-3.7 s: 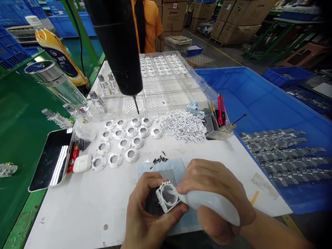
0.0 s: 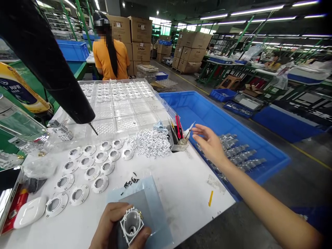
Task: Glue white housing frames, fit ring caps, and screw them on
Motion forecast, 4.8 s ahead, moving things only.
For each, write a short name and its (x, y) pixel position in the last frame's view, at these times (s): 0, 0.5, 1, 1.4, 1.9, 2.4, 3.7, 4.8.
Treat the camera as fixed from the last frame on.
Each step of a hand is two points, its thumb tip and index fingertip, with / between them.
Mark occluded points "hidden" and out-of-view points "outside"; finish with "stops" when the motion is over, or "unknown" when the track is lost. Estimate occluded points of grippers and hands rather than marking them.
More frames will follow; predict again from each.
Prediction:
white housing frame with brass fitting: (132, 223) (131, 224) (131, 224) (131, 224) (130, 226) (131, 227) (117, 231) (114, 246)
thin metal pick: (189, 132) (199, 126) (134, 211) (136, 205) (196, 139) hidden hidden hidden
white ring cap: (128, 154) (128, 154) (128, 154) (128, 154) (128, 154) (128, 154) (151, 185) (138, 227)
right hand: (192, 133)/(193, 126) (205, 122)/(205, 121) (143, 206)/(134, 207) (149, 195)/(139, 195) (202, 136)/(201, 139) (193, 132)/(195, 127) (157, 195)/(152, 187) (150, 225)/(126, 218)

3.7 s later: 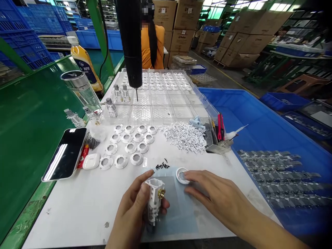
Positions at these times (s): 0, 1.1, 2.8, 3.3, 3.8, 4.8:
white housing frame with brass fitting: (155, 201) (154, 211) hidden (157, 218) (162, 226) (173, 184)
white ring cap: (183, 176) (175, 205) (179, 216) (177, 217) (175, 225) (181, 183)
left hand: (149, 180)/(153, 173) (163, 224)/(156, 199) unknown
right hand: (190, 186)/(186, 178) (187, 209)/(170, 193) (196, 218)/(176, 210) (192, 221)/(176, 219) (192, 238)/(178, 239) (179, 194)/(175, 170)

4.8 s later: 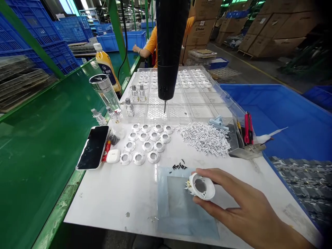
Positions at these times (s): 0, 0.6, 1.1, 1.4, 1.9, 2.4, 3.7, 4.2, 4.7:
white housing frame with brass fitting: (194, 187) (191, 186) (190, 189) (190, 191) (180, 186) (176, 180) (179, 204) (175, 196) (174, 194)
white ring cap: (202, 187) (195, 185) (193, 188) (191, 190) (181, 185) (170, 175) (187, 202) (181, 196) (179, 193)
black electric screwdriver: (170, 45) (170, 45) (170, 45) (170, 45) (170, 45) (170, 45) (170, 45) (162, 6) (259, 145)
right hand: (200, 197)/(196, 173) (194, 197)/(189, 176) unknown

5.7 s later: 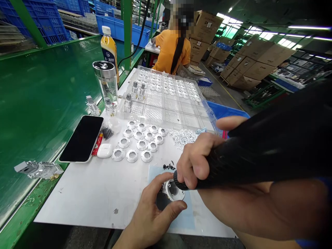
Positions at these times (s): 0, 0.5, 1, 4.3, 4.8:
white housing frame with brass fitting: (171, 190) (170, 190) (156, 186) (168, 195) (168, 195)
white ring cap: (175, 190) (175, 190) (158, 182) (172, 194) (172, 193)
left hand: (182, 201)/(175, 176) (183, 202)/(175, 177) (165, 188)/(160, 170) (177, 199)/(178, 185) (176, 200)/(178, 186)

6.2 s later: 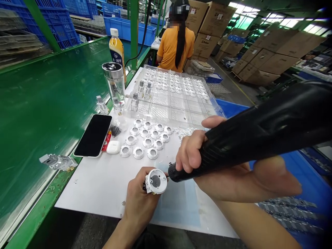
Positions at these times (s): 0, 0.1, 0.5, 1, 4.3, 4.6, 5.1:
white ring cap: (157, 181) (158, 183) (157, 184) (159, 185) (153, 181) (151, 176) (148, 176)
black electric screwdriver: (252, 135) (256, 137) (269, 138) (284, 139) hidden (210, 129) (221, 128)
left hand: (162, 179)/(162, 177) (161, 181)/(162, 178) (165, 180)/(162, 179) (166, 181)/(164, 178) (165, 181)/(159, 166) (164, 180)/(156, 170) (162, 177)/(158, 175)

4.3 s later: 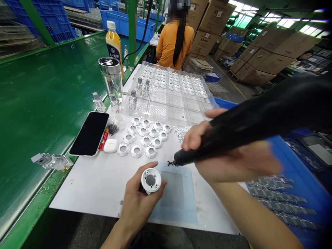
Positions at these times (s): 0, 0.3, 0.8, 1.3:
white ring cap: (151, 180) (149, 175) (146, 175) (158, 181)
black electric screwdriver: hidden (211, 127) (223, 126) (283, 136)
left hand: (164, 180)/(158, 165) (162, 179)/(154, 169) (161, 175)/(157, 173) (171, 179)/(166, 178)

